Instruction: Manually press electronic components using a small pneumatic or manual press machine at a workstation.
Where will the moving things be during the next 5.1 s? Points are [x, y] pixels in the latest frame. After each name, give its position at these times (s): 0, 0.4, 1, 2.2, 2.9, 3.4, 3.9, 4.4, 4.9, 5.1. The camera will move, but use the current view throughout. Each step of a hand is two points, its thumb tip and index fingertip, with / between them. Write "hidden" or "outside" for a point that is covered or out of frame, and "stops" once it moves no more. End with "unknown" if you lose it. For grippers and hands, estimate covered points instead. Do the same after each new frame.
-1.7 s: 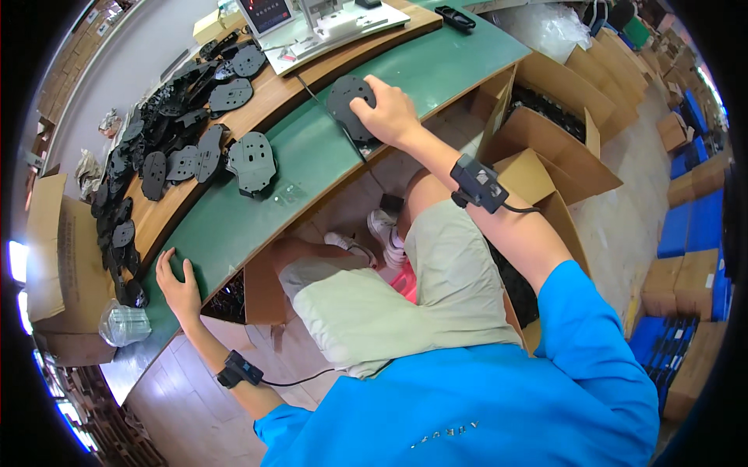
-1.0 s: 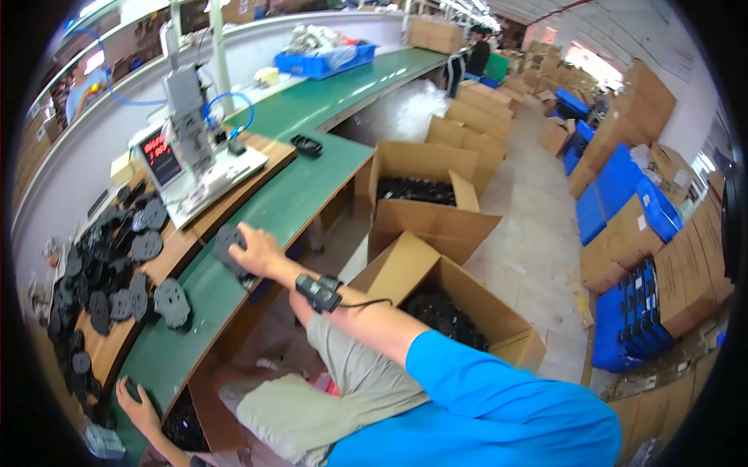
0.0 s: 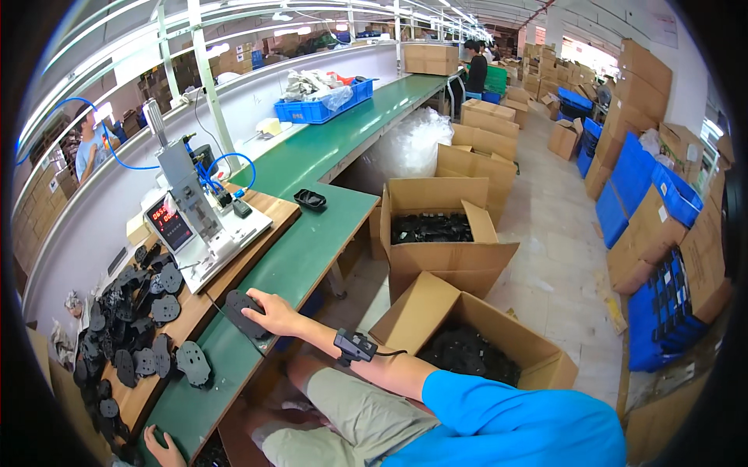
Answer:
black oval plastic plate: [245, 313] [256, 310] [253, 241] [224, 239] [223, 236] [222, 239] [223, 239] [227, 244] stops
left hand: [164, 433]/[154, 427] [167, 435]/[155, 427] [172, 443]/[158, 432] [168, 438]/[155, 429] [166, 435]/[155, 426] [169, 437]/[156, 428] [168, 435]/[156, 426] [175, 442]/[161, 431] [171, 429]/[156, 416] [190, 396]/[170, 372]
right hand: [243, 312]/[248, 302] [254, 312]/[264, 312] [263, 248]/[260, 239] [239, 242]/[227, 239] [237, 240]/[225, 238] [236, 241]/[225, 240] [233, 242]/[226, 240] [236, 251]/[232, 249] [237, 263]/[229, 255] [237, 264]/[228, 255]

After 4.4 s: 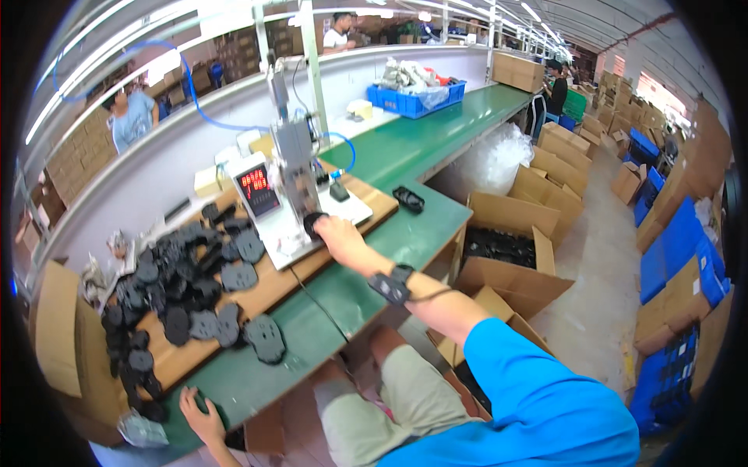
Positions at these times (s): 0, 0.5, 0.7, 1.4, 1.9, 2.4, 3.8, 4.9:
black oval plastic plate: [317, 225] [314, 228] [314, 227] [313, 227] [310, 227] [311, 225] [358, 270] [356, 269]
black oval plastic plate: [265, 339] [265, 339] [265, 339] [272, 340] [272, 339] [315, 310] [310, 230] [320, 227]
left hand: [206, 404]/[194, 392] [214, 396]/[200, 382] [252, 370]/[236, 345] [283, 364]/[273, 344] [217, 332]/[214, 323] [312, 320]/[299, 311] [315, 250]/[320, 229] [322, 244]/[321, 230]
right hand: [325, 234]/[321, 232] [323, 245]/[316, 236] [323, 247]/[315, 236] [323, 248]/[315, 238] [313, 248]/[309, 241] [312, 247]/[309, 240] [358, 294]/[356, 276] [365, 283]/[356, 258]

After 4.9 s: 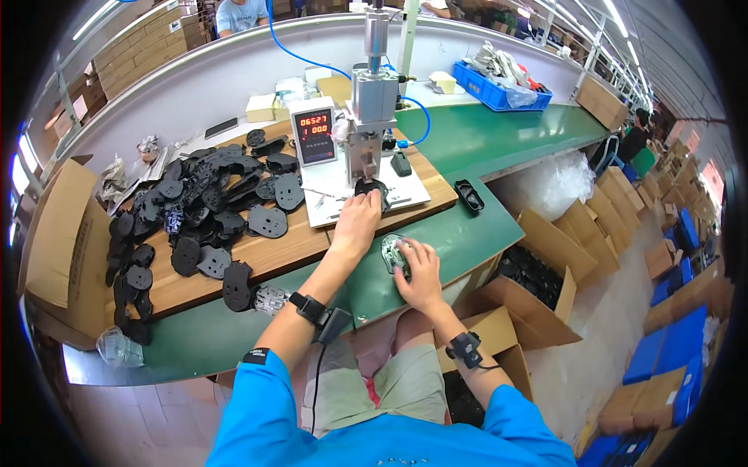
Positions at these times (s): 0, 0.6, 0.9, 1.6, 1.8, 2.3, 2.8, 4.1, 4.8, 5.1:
black oval plastic plate: [372, 195] [370, 196] [374, 195] [367, 191] [370, 191] [427, 235] [420, 242] stops
black oval plastic plate: [272, 300] [272, 300] [272, 318] [294, 341] [293, 344] [279, 338] [374, 203] [369, 194] stops
left hand: [368, 213]/[372, 198] [327, 267]/[331, 232] [297, 334]/[285, 309] [281, 366]/[277, 342] [272, 370]/[277, 349] [277, 351]/[266, 337] [359, 226]/[372, 207] [361, 217]/[377, 195] stops
right hand: [398, 269]/[399, 241] [386, 209]/[379, 200] [386, 205]/[380, 200] [384, 206]/[375, 196] [386, 206]/[379, 194] [439, 252]/[436, 235] [424, 262]/[425, 246] [424, 261]/[425, 247] unknown

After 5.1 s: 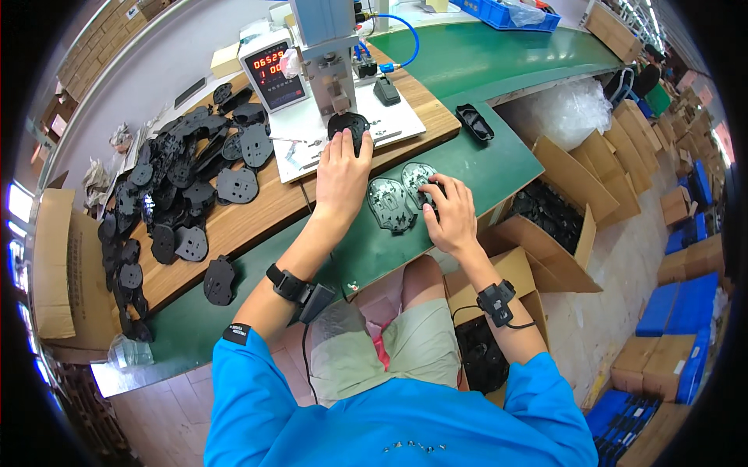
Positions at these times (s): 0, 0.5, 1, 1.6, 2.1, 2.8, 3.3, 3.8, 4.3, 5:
black oval plastic plate: [420, 183] [419, 184] [419, 186] [420, 186] [416, 188] [414, 211] stops
black oval plastic plate: [348, 132] [350, 130] [349, 131] [350, 132] [347, 127] [346, 325] [343, 331] [371, 313] [425, 283] [412, 207]
left hand: [352, 160]/[364, 130] [352, 159]/[362, 133] [356, 159]/[357, 136] [349, 163]/[357, 137] [346, 154]/[349, 128] [348, 326]/[316, 297] [315, 315]/[317, 307] [289, 188]/[289, 175] [271, 261]/[266, 241] [243, 317]/[227, 293]

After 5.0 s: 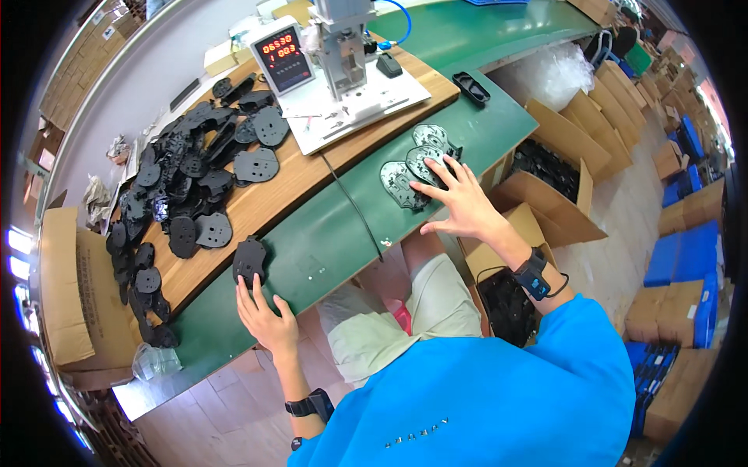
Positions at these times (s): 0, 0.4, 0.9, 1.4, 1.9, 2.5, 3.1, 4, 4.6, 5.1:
black oval plastic plate: [402, 184] [402, 184] [402, 184] [443, 180] [515, 269] hidden hidden hidden hidden hidden
black oval plastic plate: [435, 141] [435, 141] [435, 141] [469, 165] hidden hidden hidden hidden hidden hidden
black oval plastic plate: [428, 166] [443, 176] [439, 171] [444, 175] [535, 248] hidden hidden hidden hidden hidden
black oval plastic plate: [249, 262] [249, 261] [248, 259] [250, 261] [247, 257] [257, 263] [280, 280] [301, 308] [367, 100] [365, 100]
right hand: [424, 231]/[414, 184] [447, 210]/[438, 192] [437, 218]/[431, 191] [467, 187]/[458, 176] [535, 255]/[538, 253] [521, 272]/[528, 267] [324, 298]/[292, 277] [338, 309]/[322, 295] [381, 117]/[370, 104] [385, 113]/[369, 106]

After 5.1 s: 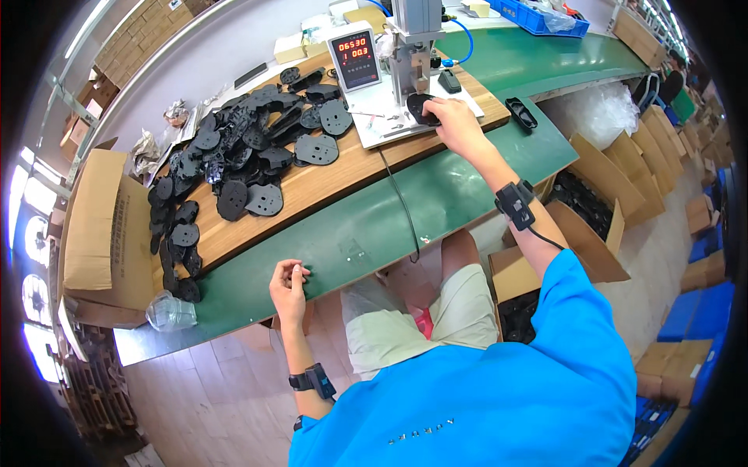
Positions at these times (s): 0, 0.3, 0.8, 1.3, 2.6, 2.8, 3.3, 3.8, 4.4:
black oval plastic plate: [423, 109] [419, 108] [419, 108] [417, 115] [411, 112] [415, 109] [450, 171] stops
black oval plastic plate: [231, 200] [231, 200] [231, 200] [232, 208] [354, 192] [363, 174] [420, 123] [421, 110] [422, 112]
left hand: [297, 266]/[299, 264] [294, 262]/[297, 261] [289, 256]/[280, 246] [230, 219]/[210, 215] [350, 207]/[355, 186] [354, 207]/[364, 175] [409, 150]/[429, 130] [417, 133]/[433, 114] [417, 131]/[427, 112]
right hand: [439, 123]/[426, 115] [435, 121]/[422, 113] [437, 124]/[425, 114] [422, 132]/[417, 125] [415, 132]/[410, 121] [419, 131]/[415, 118] [449, 182]/[452, 173] [450, 186]/[452, 181] [450, 186]/[452, 181]

